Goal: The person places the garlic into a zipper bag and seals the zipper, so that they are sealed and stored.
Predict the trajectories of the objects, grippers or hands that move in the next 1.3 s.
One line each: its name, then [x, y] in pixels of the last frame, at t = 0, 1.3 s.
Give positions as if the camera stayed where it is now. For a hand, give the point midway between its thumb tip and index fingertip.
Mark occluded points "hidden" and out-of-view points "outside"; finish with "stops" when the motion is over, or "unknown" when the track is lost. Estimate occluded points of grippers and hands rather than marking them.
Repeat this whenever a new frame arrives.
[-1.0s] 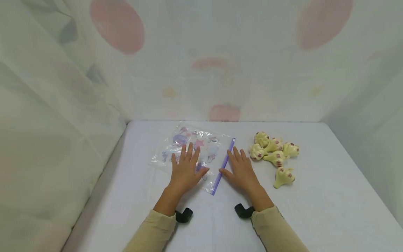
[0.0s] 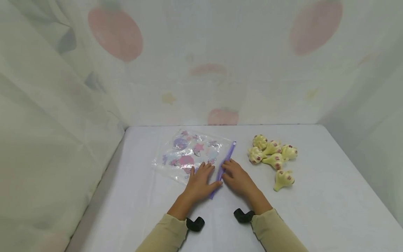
left hand: [214, 175] [203, 177]
right hand: [217, 171] [226, 157]

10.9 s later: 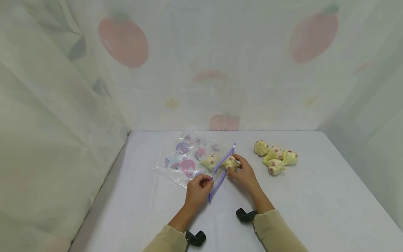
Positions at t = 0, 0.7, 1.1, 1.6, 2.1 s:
garlic bulb: [230, 164] [225, 163] [221, 161] [216, 158] [215, 156]
right hand: [226, 164] [221, 162] [222, 160] [218, 160] [218, 163]

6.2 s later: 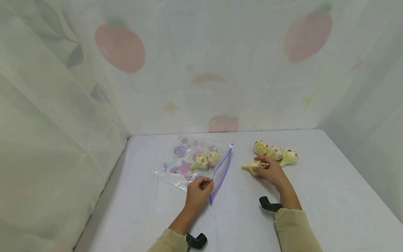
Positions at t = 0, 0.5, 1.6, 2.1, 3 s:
garlic bulb: [254, 167] [251, 165] [223, 167] [220, 169] [209, 161]
right hand: [250, 164] [248, 162] [219, 164] [220, 166] [213, 167]

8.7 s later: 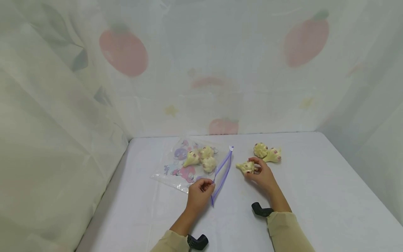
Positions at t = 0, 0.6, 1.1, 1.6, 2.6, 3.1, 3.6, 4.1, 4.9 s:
garlic bulb: [247, 167] [247, 167] [234, 167] [227, 165] [218, 162] [214, 159] stops
right hand: [244, 168] [244, 166] [230, 167] [220, 165] [219, 167] [215, 172] [245, 158] [271, 156] [270, 153]

